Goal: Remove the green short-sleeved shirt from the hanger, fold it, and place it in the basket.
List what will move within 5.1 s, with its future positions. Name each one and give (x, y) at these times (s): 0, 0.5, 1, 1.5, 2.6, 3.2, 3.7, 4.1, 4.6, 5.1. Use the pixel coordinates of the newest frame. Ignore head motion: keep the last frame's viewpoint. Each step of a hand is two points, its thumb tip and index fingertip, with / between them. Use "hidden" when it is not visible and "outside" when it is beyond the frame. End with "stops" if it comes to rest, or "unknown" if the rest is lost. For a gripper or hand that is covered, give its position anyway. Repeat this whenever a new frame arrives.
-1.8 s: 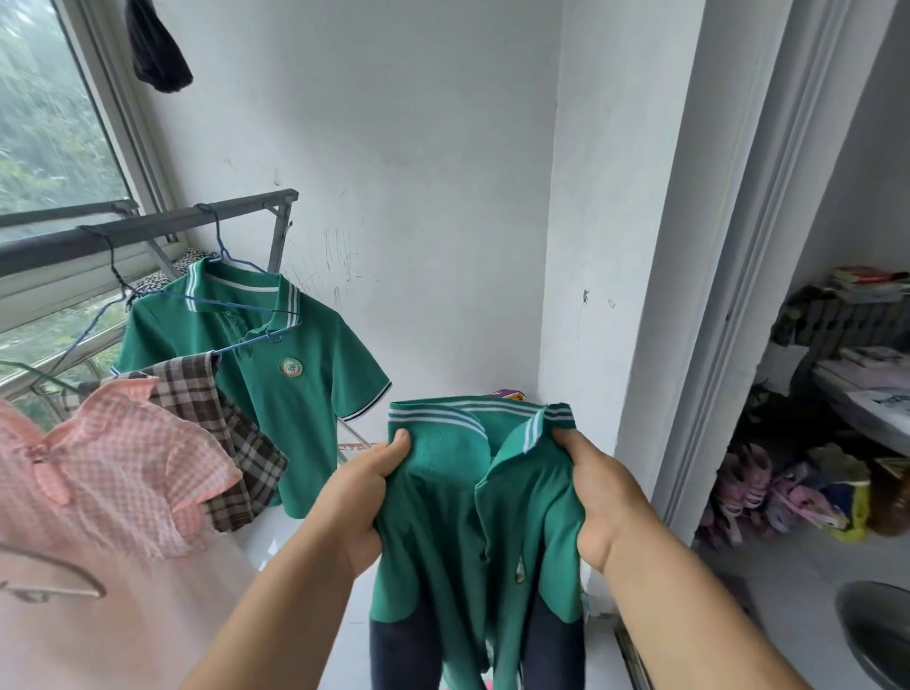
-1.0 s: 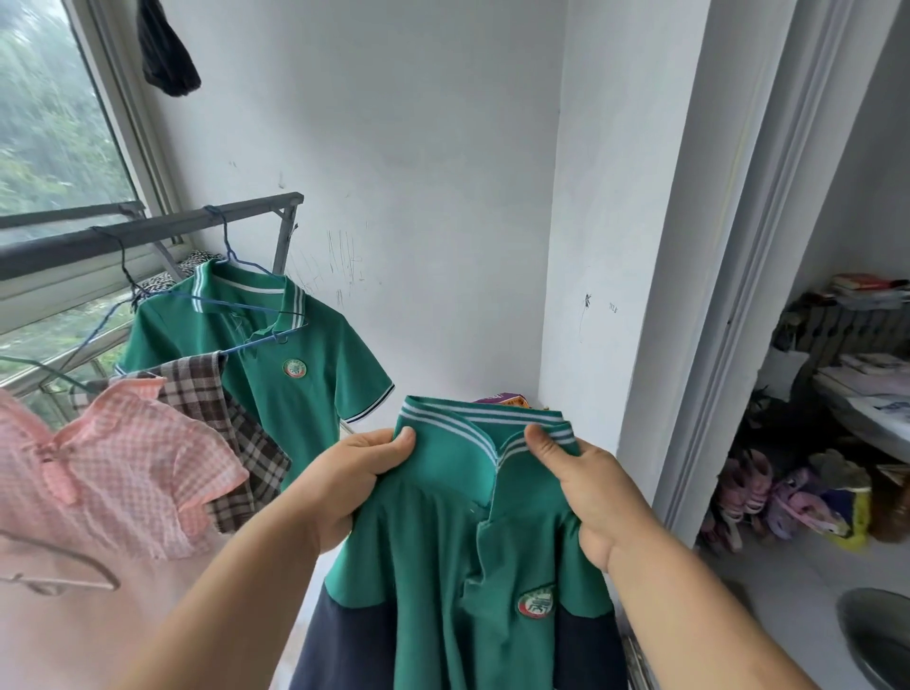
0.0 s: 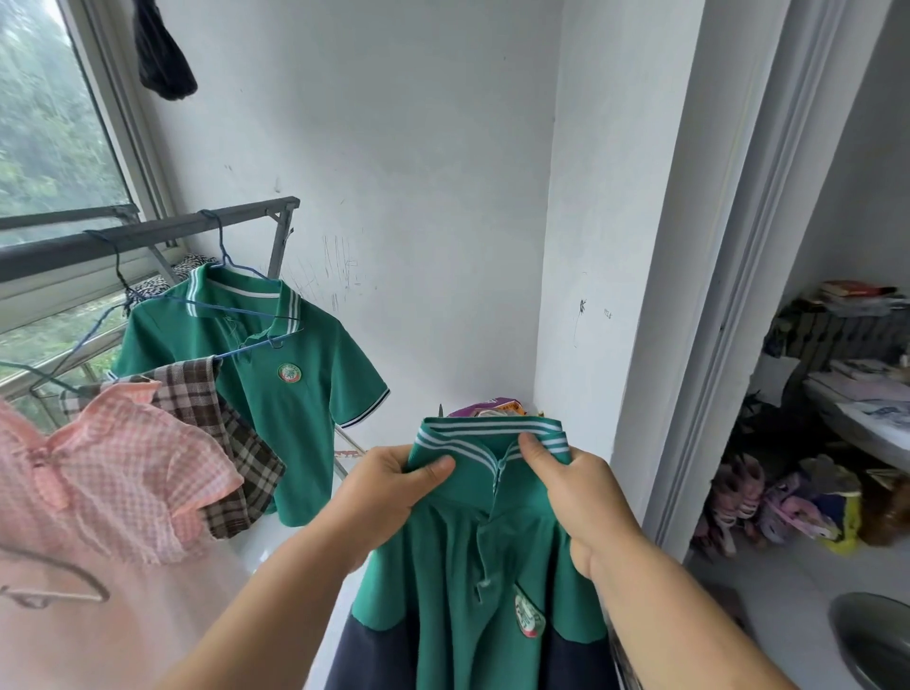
green top with navy sleeves: (476, 569) (483, 571) (468, 568) (469, 553) (494, 561) (516, 561) (502, 559) (506, 605) (509, 625) outside
left hand: (452, 458)/(463, 466) (483, 443)/(469, 479) (516, 498)/(497, 461) (463, 449)/(464, 426) (423, 565)/(439, 538) (407, 499)/(419, 494) (445, 506)/(442, 486) (439, 548)/(451, 533) (452, 618)/(457, 594) outside
right hand: (520, 429)/(514, 452) (469, 438)/(480, 430) (480, 438)/(474, 431) (476, 436)/(476, 421) (553, 400)/(542, 418) (579, 399)/(570, 417) (577, 406)/(568, 426) (564, 444)/(555, 464) (567, 525)/(559, 546) outside

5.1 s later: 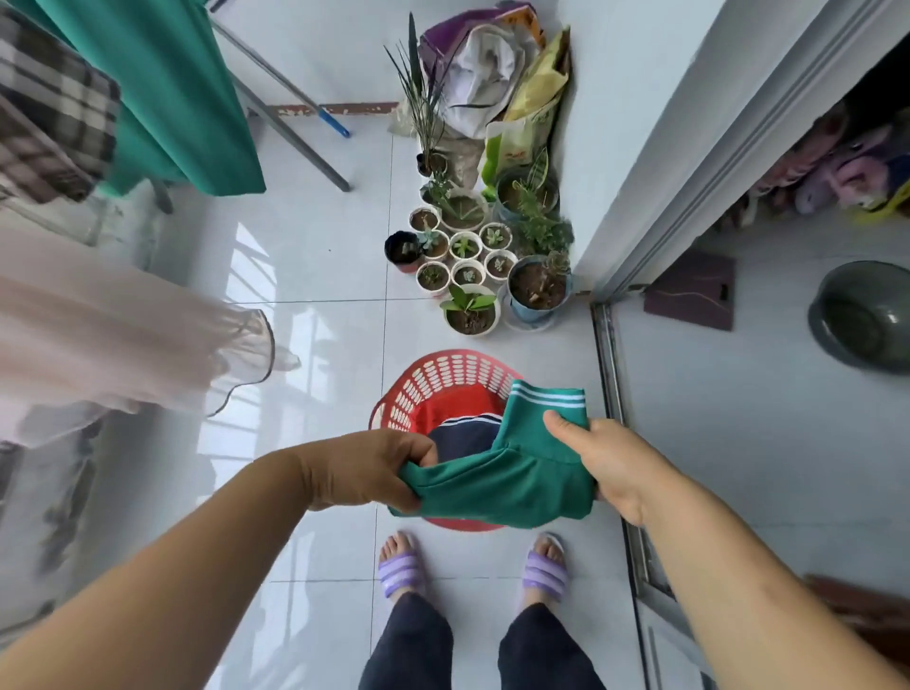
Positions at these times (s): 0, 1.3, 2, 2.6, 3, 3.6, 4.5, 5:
green top with navy sleeves: (495, 469) (455, 542) (455, 481) (441, 431) (464, 476) (473, 465) (470, 458) (470, 458)
left hand: (415, 509)/(425, 488) (427, 589)/(442, 568) (429, 492)/(445, 435) (411, 468)/(420, 424) (430, 541)/(432, 514) (435, 439)/(424, 440) (426, 464)/(424, 449) (439, 428)/(419, 429)
right hand: (541, 412)/(531, 432) (495, 601)/(479, 555) (494, 485)/(488, 475) (495, 439)/(469, 425) (509, 528)/(492, 522) (476, 440)/(488, 439) (498, 422)/(497, 425) (477, 412)/(491, 424)

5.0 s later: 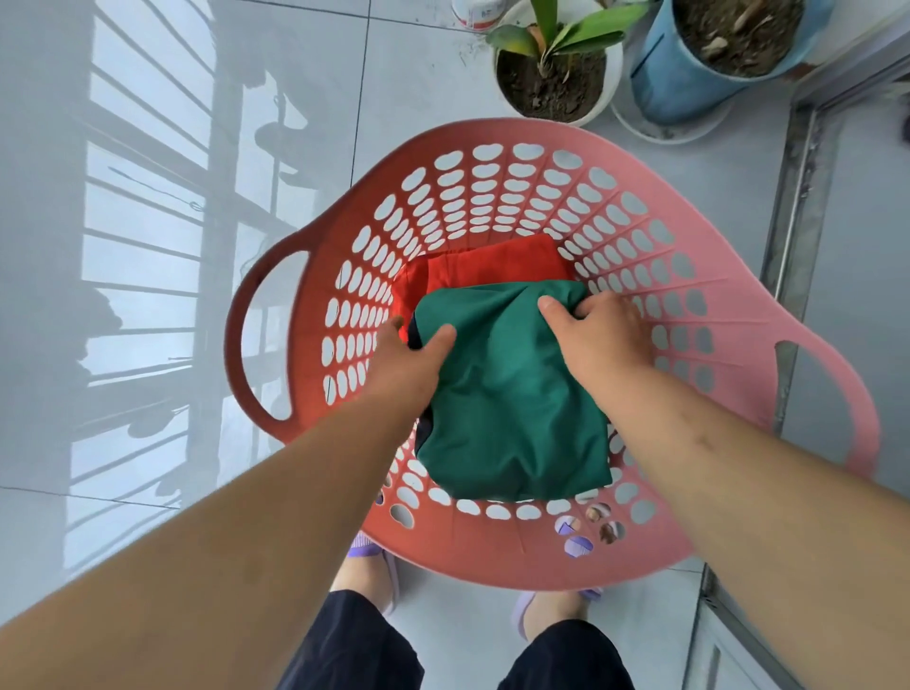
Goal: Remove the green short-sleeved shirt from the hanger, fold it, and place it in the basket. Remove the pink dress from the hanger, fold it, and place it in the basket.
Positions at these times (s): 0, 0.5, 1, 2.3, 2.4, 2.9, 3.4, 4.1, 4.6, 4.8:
green top with navy sleeves: (509, 391) (517, 374) (520, 376) hidden hidden hidden hidden hidden hidden hidden
left hand: (452, 322)/(407, 312) (468, 347)/(424, 336) (419, 430)/(396, 375) (336, 565)/(343, 420) unknown
right hand: (543, 295)/(569, 328) (568, 327)/(589, 354) (607, 402)/(618, 352) (906, 647)/(804, 607) outside unknown

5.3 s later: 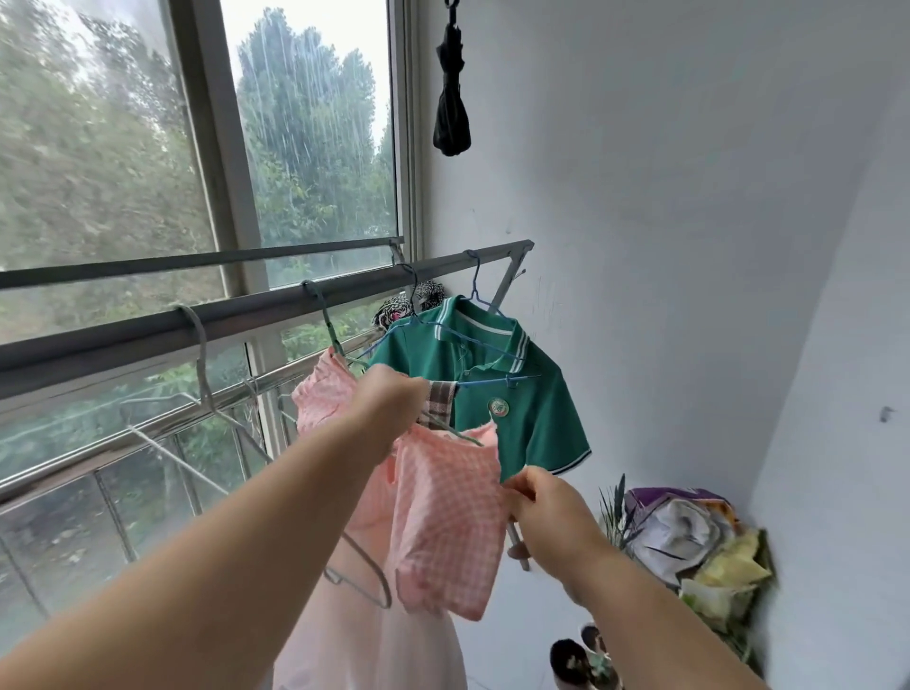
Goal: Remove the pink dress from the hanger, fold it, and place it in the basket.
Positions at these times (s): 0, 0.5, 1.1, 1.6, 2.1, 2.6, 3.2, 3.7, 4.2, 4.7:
pink gingham dress with tulle skirt: (405, 562) (413, 568) (402, 569) (382, 593) (471, 650) outside outside outside outside outside
green wire hanger: (398, 398) (419, 393) (423, 389) (416, 369) (400, 411) (338, 425) stops
left hand: (418, 395)/(424, 401) (421, 375)/(411, 376) (426, 372)/(422, 369) (428, 327)/(430, 318) (433, 386)/(437, 388) (627, 559)/(577, 482) (705, 590)/(722, 623) (712, 589)/(733, 646) (616, 599)/(583, 564) outside
right hand: (502, 486)/(496, 499) (508, 489)/(505, 509) (493, 468)/(487, 486) (456, 484)/(467, 515) (532, 513)/(523, 542) (649, 521)/(636, 536) outside outside outside outside

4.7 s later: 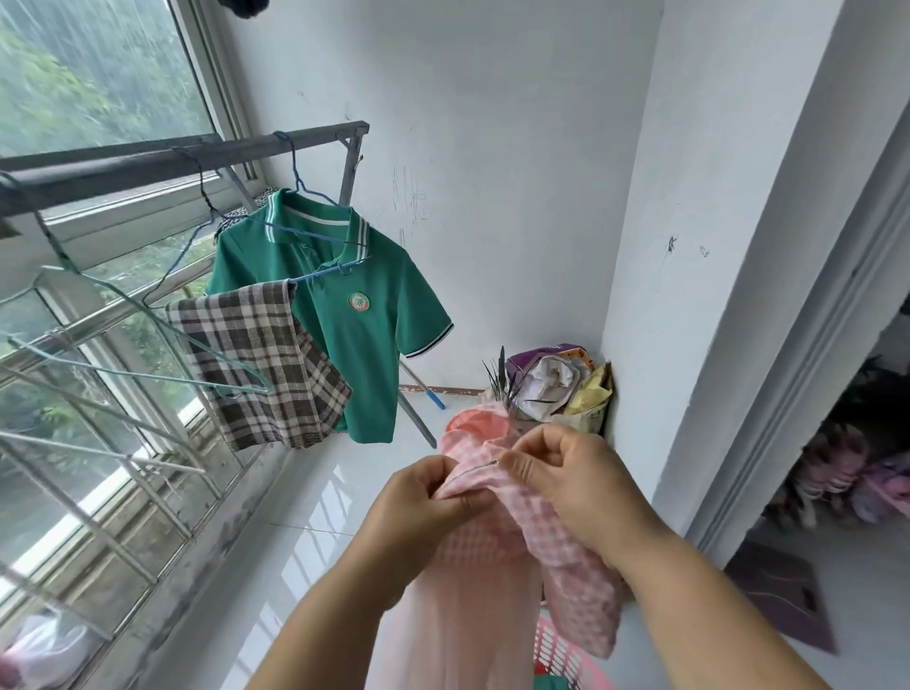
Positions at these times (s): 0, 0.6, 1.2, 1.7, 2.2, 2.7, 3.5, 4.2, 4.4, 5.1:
pink gingham dress with tulle skirt: (483, 569) (499, 567) (469, 535) (459, 512) (534, 525) (508, 495) (464, 499) (516, 482) (521, 472) (465, 484)
left hand: (503, 494)/(475, 496) (508, 478)/(469, 497) (454, 457)/(432, 473) (433, 425)/(426, 435) (536, 424)/(519, 414) (490, 396)/(507, 395) (477, 386)/(476, 376) (509, 355)/(493, 364) (481, 322)/(477, 335) (408, 317)/(413, 327)
right hand: (495, 456)/(510, 463) (512, 463)/(527, 477) (594, 440)/(602, 462) (549, 387)/(563, 383) (498, 349)/(507, 344) (538, 346)/(532, 336) (497, 383)/(488, 385) (525, 347)/(518, 336) (625, 371)/(619, 345) (550, 401)/(567, 411)

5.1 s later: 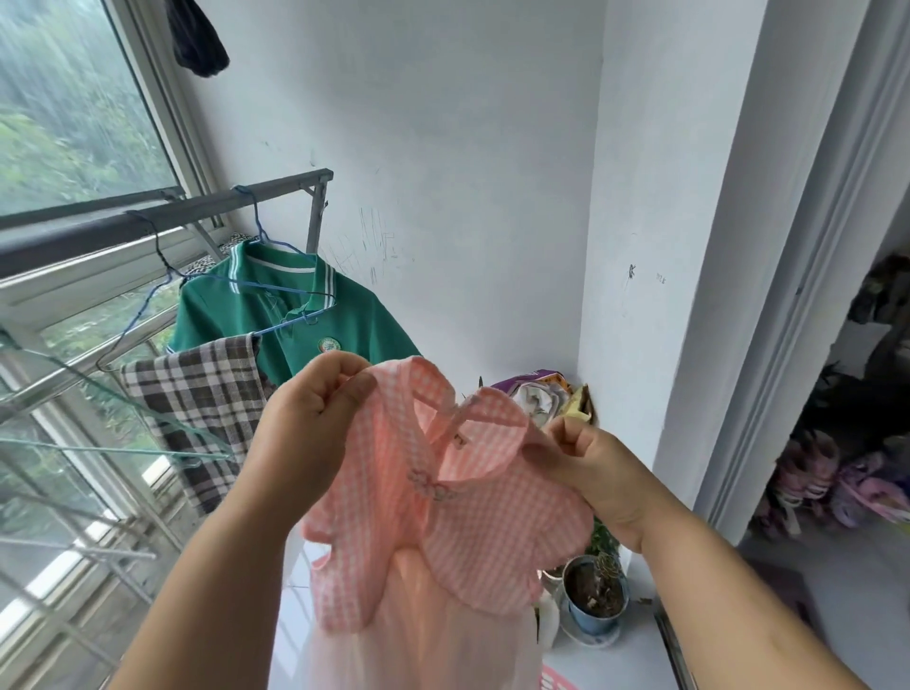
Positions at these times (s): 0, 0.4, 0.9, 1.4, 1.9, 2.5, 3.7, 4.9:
pink gingham dress with tulle skirt: (434, 548) (462, 552) (496, 549) (491, 553) (473, 563) (474, 565) (448, 550) (517, 532)
left hand: (367, 376)/(372, 386) (403, 405)/(388, 416) (420, 389)/(396, 425) (469, 427)/(426, 444) (447, 415)/(413, 440) (473, 417)/(420, 458) (468, 396)/(440, 439) (470, 429)/(450, 425)
right hand: (515, 451)/(535, 457) (544, 391)/(541, 421) (529, 392)/(549, 415) (482, 452)/(499, 423) (480, 429)/(474, 431) (473, 405)/(513, 431) (437, 439)/(453, 405) (508, 412)/(509, 392)

